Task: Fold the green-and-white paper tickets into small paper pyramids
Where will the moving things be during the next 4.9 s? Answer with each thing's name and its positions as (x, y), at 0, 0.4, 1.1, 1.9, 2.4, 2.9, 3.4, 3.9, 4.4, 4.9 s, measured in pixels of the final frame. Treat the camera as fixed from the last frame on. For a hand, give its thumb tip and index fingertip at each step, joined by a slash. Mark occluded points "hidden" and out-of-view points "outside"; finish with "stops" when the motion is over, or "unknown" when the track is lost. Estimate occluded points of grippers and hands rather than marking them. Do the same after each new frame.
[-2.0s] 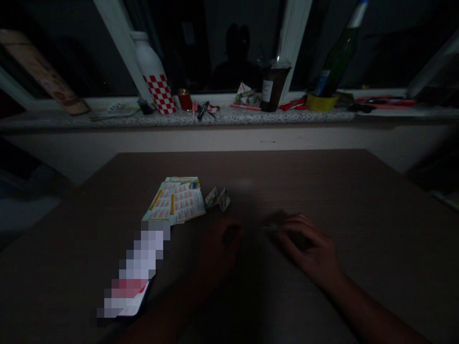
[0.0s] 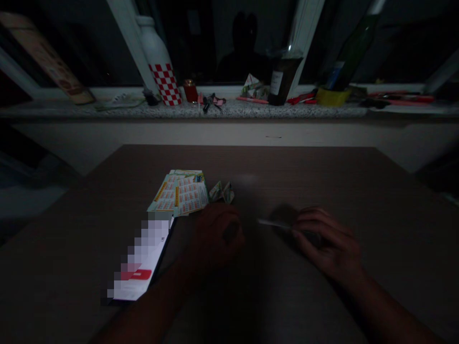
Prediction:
green-and-white paper ticket: (275, 225) (272, 231) (271, 230) (268, 234) (270, 239) (271, 248) stops
left hand: (240, 227)/(242, 226) (256, 238)/(261, 237) (248, 232)/(250, 233) (257, 236)/(258, 235) (260, 237)/(261, 227) (262, 239)/(262, 239) (262, 239)/(263, 238) (265, 243)/(266, 241) stops
right hand: (294, 234)/(291, 233) (288, 238)/(286, 239) (292, 228)/(289, 222) (274, 248)/(268, 237) (274, 242)/(282, 226) (276, 242)/(273, 232) (278, 240)/(276, 236) stops

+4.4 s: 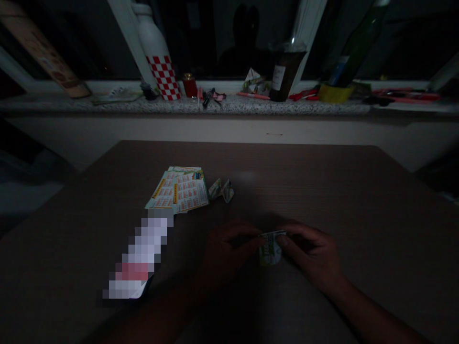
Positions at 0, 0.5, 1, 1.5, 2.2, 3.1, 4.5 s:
green-and-white paper ticket: (270, 247) (269, 246) (267, 242) (267, 240) (264, 245) (263, 244) (262, 241)
left hand: (264, 240)/(263, 240) (263, 239)/(262, 242) (260, 240)/(264, 239) (261, 242)/(264, 240) (257, 239)/(261, 239) (256, 235)/(257, 236) (252, 230)/(252, 233)

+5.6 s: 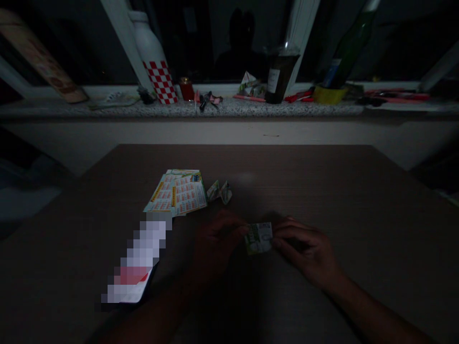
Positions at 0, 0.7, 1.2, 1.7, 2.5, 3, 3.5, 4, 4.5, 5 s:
green-and-white paper ticket: (259, 238) (259, 236) (256, 230) (261, 236) (262, 230) (262, 230) (262, 230) (261, 232) (267, 235) (268, 237)
left hand: (247, 228)/(249, 231) (245, 228)/(247, 229) (242, 223)/(243, 227) (250, 232)/(252, 234) (256, 244)/(260, 242) (257, 242)/(260, 243) (256, 244)/(259, 249) (259, 247)/(260, 253) (260, 249)/(265, 247) (258, 248)/(268, 245)
right hand: (275, 242)/(272, 245) (273, 243)/(268, 245) (272, 242)/(269, 245) (274, 243)/(269, 230) (276, 236)/(269, 232) (276, 237)/(269, 232) (273, 240)/(269, 234) (272, 238)/(270, 236) (278, 232)/(277, 239) (278, 236)/(277, 234)

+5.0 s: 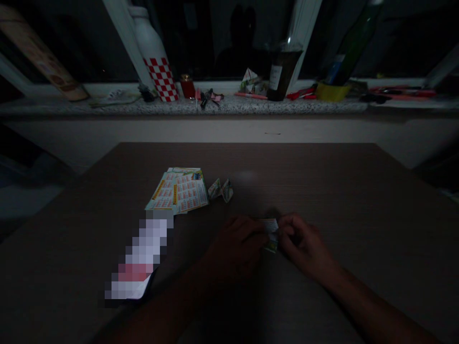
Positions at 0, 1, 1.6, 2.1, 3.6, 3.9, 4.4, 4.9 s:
green-and-white paper ticket: (270, 235) (266, 234) (262, 231) (268, 235) (262, 227) (267, 231) stops
left hand: (260, 246)/(269, 243) (264, 249)/(273, 237) (256, 239)/(260, 229) (258, 247)/(275, 221) (267, 261)/(270, 233) (260, 253)/(265, 251) (254, 259)/(267, 251) (252, 244)/(256, 244)
right hand: (279, 234)/(278, 232) (280, 235)/(276, 232) (281, 232)/(275, 233) (276, 230)/(275, 230) (270, 228)/(274, 238) (275, 233)/(272, 224) (274, 240)/(266, 229) (274, 245)/(261, 230)

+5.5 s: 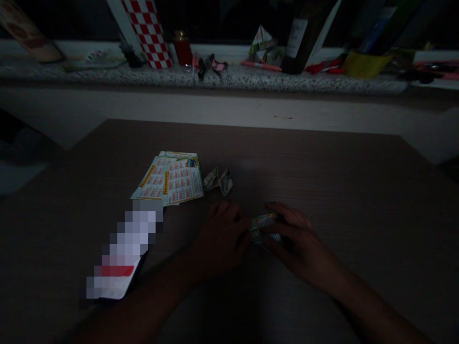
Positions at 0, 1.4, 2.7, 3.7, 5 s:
left hand: (251, 233)/(249, 232) (252, 231)/(249, 232) (253, 233)/(245, 219) (235, 223)/(244, 223) (261, 241)/(247, 219)
right hand: (268, 240)/(261, 231) (269, 245)/(261, 231) (262, 236)/(255, 220) stops

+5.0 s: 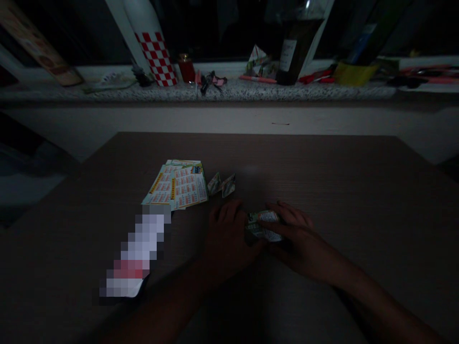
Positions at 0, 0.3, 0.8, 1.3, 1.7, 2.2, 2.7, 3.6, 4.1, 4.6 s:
green-and-white paper ticket: (263, 226) (263, 225) (262, 225) (267, 227) (268, 227) (267, 228) (267, 229) (269, 232) (269, 245) (259, 243)
left hand: (264, 241)/(249, 221) (246, 228)/(245, 223) (234, 221)/(243, 219) (255, 240)/(263, 228) (255, 240)/(263, 229) (255, 241)/(264, 229) (255, 242)/(262, 228) (259, 237)/(264, 234) (264, 245)/(263, 236) (259, 233)/(248, 213)
right hand: (274, 245)/(259, 224) (270, 240)/(259, 225) (272, 242)/(259, 225) (270, 243)/(257, 226) (271, 242)/(258, 226) (270, 243)/(259, 224) (271, 242)/(260, 225) (272, 240)/(264, 228) (271, 234)/(270, 237) (280, 233)/(271, 224)

